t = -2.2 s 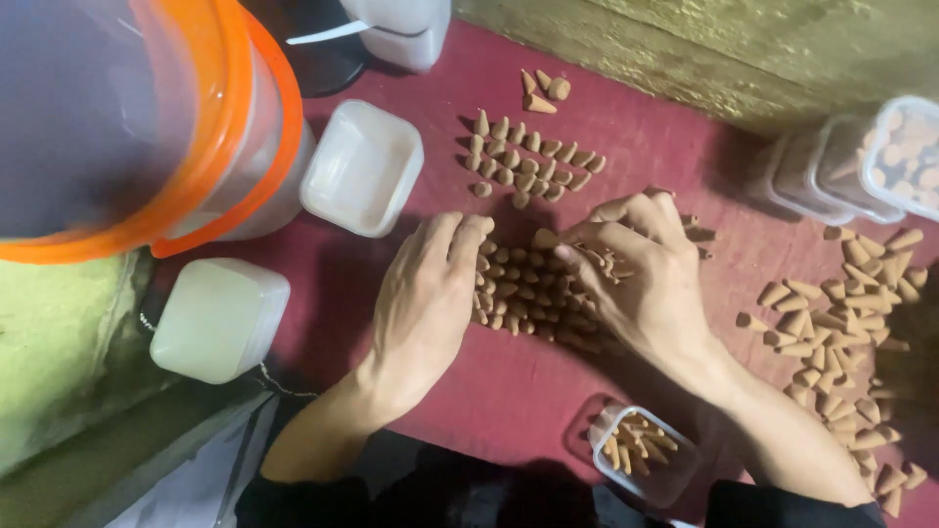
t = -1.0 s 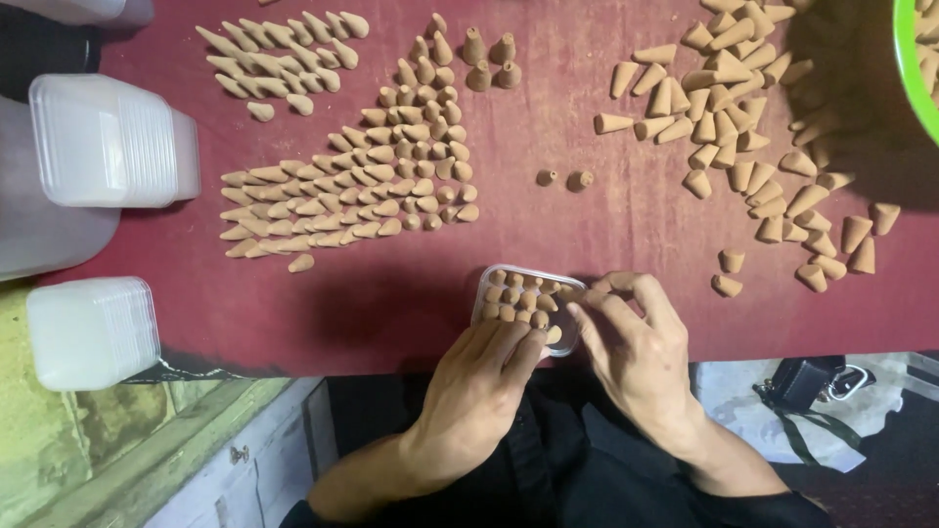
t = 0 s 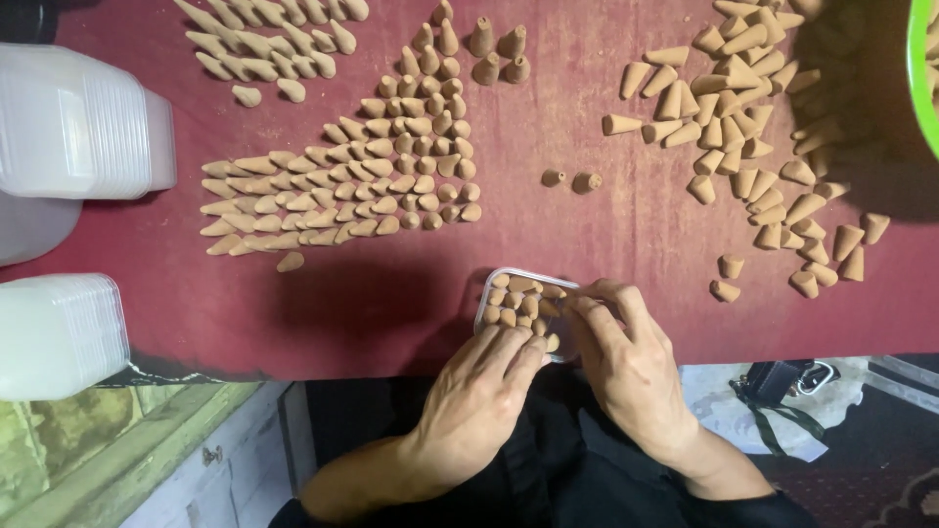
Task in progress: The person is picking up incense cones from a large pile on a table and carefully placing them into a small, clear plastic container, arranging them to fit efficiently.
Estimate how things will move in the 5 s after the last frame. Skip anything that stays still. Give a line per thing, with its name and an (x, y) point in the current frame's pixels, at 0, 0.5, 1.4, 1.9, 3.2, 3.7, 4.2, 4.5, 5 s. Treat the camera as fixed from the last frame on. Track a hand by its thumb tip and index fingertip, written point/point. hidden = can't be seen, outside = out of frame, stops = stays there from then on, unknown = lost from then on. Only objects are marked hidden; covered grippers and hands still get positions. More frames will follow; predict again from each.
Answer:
left hand: (529, 352)/(545, 336) (550, 355)/(557, 341) (546, 327)/(560, 309) (538, 315)/(549, 313) (539, 316)/(549, 314) (533, 326)/(548, 315) (533, 321)/(552, 311) (531, 317)/(545, 311) (526, 306)/(533, 286)
right hand: (574, 316)/(577, 300) (589, 344)/(596, 327) (577, 336)/(580, 319) (580, 337)/(563, 314) (575, 325)/(558, 318) (557, 329)/(570, 319) (559, 331)/(569, 326) (561, 325)/(568, 305) (546, 309)/(542, 293)

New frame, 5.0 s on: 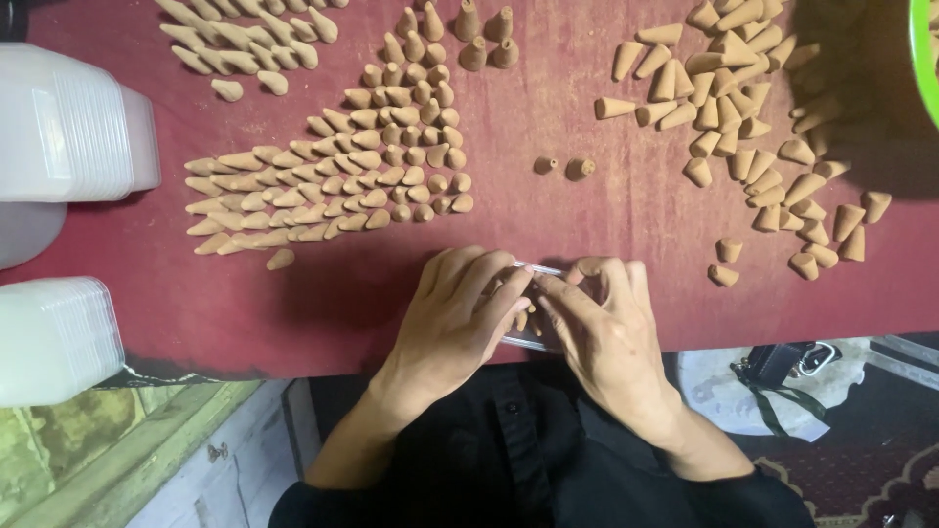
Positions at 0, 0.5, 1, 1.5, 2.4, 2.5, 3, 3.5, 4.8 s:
left hand: (524, 295)/(529, 274) (528, 303)/(536, 273) (530, 315)/(527, 281) (518, 299)/(521, 281) (541, 316)/(540, 288) (539, 317)/(540, 287) (540, 316)/(541, 283) (535, 318)/(534, 282) (538, 325)/(535, 286)
right hand: (544, 297)/(540, 281) (548, 301)/(538, 291) (546, 302)/(540, 288) (540, 303)/(533, 284) (562, 295)/(549, 287) (568, 296)/(551, 288) (561, 302)/(550, 293) (571, 296)/(562, 283) (571, 292)/(577, 287)

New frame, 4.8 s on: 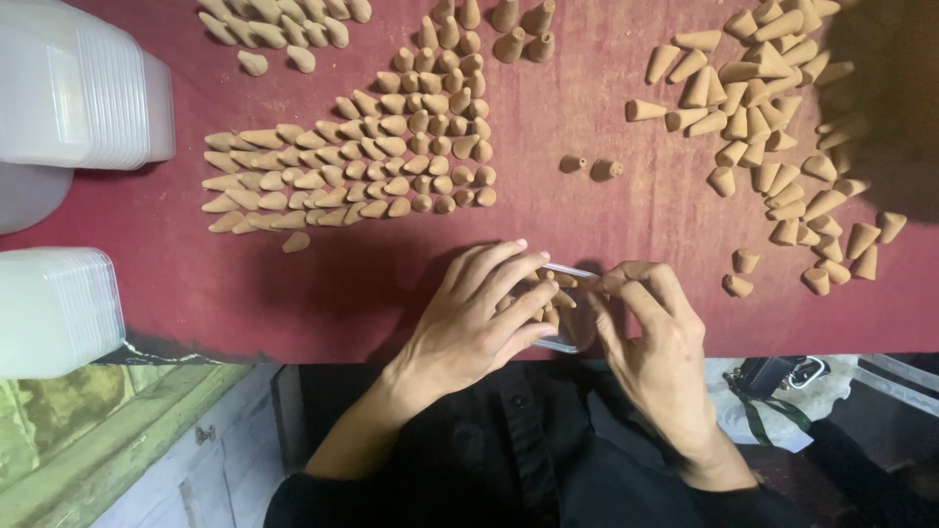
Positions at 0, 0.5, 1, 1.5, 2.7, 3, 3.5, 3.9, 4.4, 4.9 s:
left hand: (558, 324)/(558, 285) (598, 390)/(572, 339) (584, 397)/(588, 329) (581, 388)/(587, 315) (570, 348)/(573, 294) (568, 349)/(570, 295) (568, 308)/(571, 294) (544, 323)/(540, 288) (516, 316)/(517, 300) (528, 307)/(539, 297)
right hand: (592, 294)/(598, 288) (598, 296)/(598, 291) (594, 331)/(599, 312) (589, 325)/(600, 309) (589, 312)/(585, 287) (593, 312)/(584, 291) (590, 314)/(595, 305) (589, 316)/(594, 302) (563, 330)/(580, 318) (562, 329)/(564, 308)

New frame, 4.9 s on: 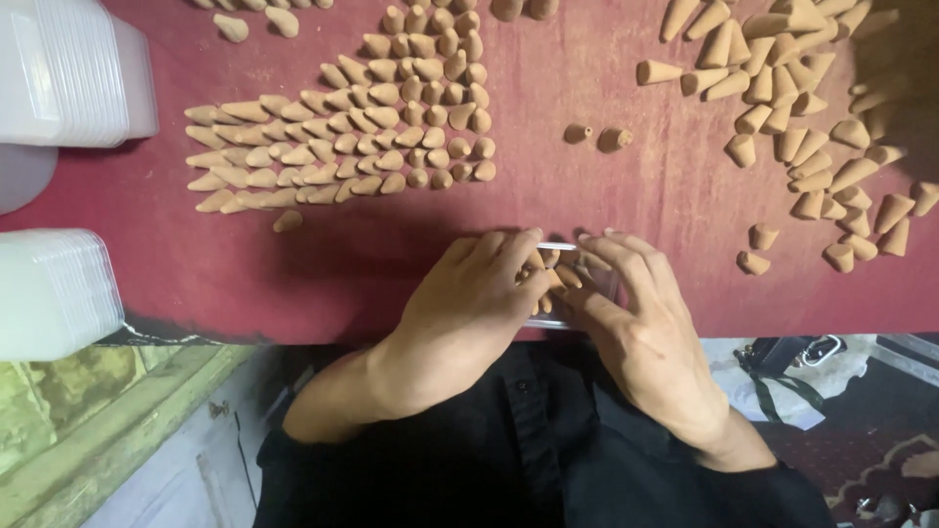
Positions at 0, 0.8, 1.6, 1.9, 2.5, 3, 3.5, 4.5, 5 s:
left hand: (529, 287)/(540, 276) (531, 293)/(527, 276) (515, 292)/(524, 266) (548, 305)/(550, 277) (558, 304)/(570, 275) (561, 289)/(563, 278) (563, 279)/(554, 281) (533, 280)/(528, 272) (529, 273)/(530, 269)
right hand: (564, 310)/(567, 288) (559, 298)/(558, 268) (588, 283)/(602, 266) (577, 279)/(602, 260) (573, 282)/(590, 273) (573, 286)/(592, 281) (570, 288)/(589, 276) (556, 286)/(564, 268) (563, 288)/(568, 266)

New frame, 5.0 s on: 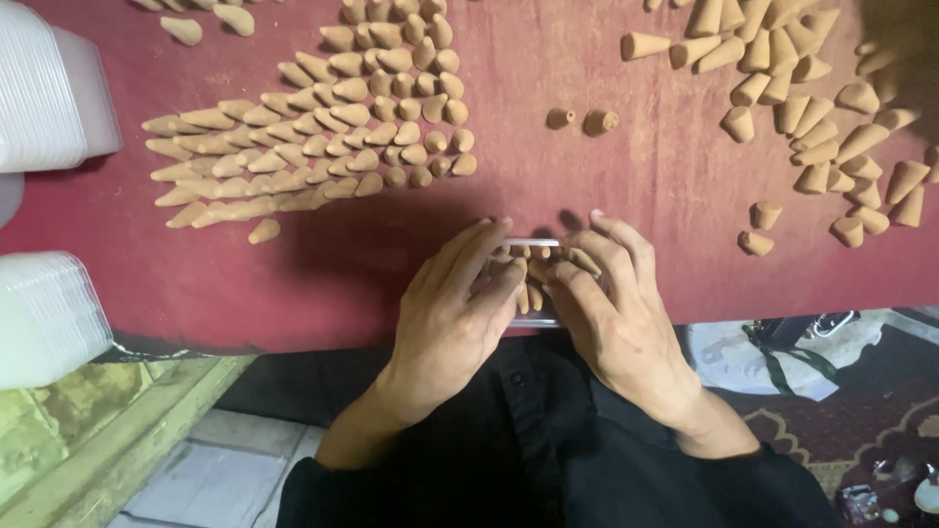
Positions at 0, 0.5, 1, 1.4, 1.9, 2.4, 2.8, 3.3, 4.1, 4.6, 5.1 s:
left hand: (515, 272)/(515, 269) (539, 287)/(538, 272) (562, 285)/(543, 279) (544, 288)/(539, 272) (301, 190)/(260, 158) (187, 84)/(108, 19) (190, 79)/(145, 24) (214, 135)/(168, 66) (569, 348)/(580, 308) (549, 318)/(563, 310) (556, 308)/(560, 298)
right hand: (551, 286)/(555, 264) (561, 294)/(580, 271) (557, 284)/(567, 263) (548, 313)/(561, 282) (406, 230)/(397, 194) (225, 39)/(193, 13) (205, 21)/(187, 4) (199, 72)/(190, 59) (602, 339)/(606, 320) (594, 329)/(583, 309) (588, 320)/(582, 296)

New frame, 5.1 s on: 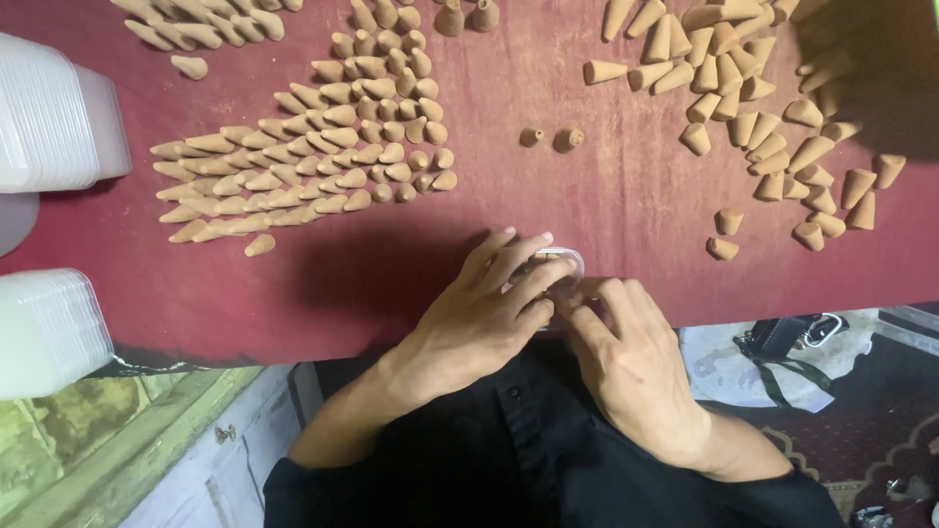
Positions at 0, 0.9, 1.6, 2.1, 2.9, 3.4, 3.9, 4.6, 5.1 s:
small clear plastic container: (531, 289) (533, 289) (537, 290) (539, 291) (534, 290) (536, 288) (536, 287) (559, 284) (577, 282)
left hand: (541, 309)/(544, 299) (518, 300)/(528, 278) (551, 329)/(540, 289) (563, 326)/(565, 287) (555, 319)/(555, 285) (548, 296)/(526, 264) (547, 297)/(526, 262) (618, 325)/(601, 283) (755, 304)/(760, 255)
right hand: (570, 319)/(564, 297) (565, 307)/(571, 287) (564, 308)/(570, 280) (572, 304)/(570, 280) (567, 279)/(578, 267) (573, 270)/(582, 258) (568, 263)/(586, 257) (640, 268)/(644, 260) (757, 252)/(776, 243)

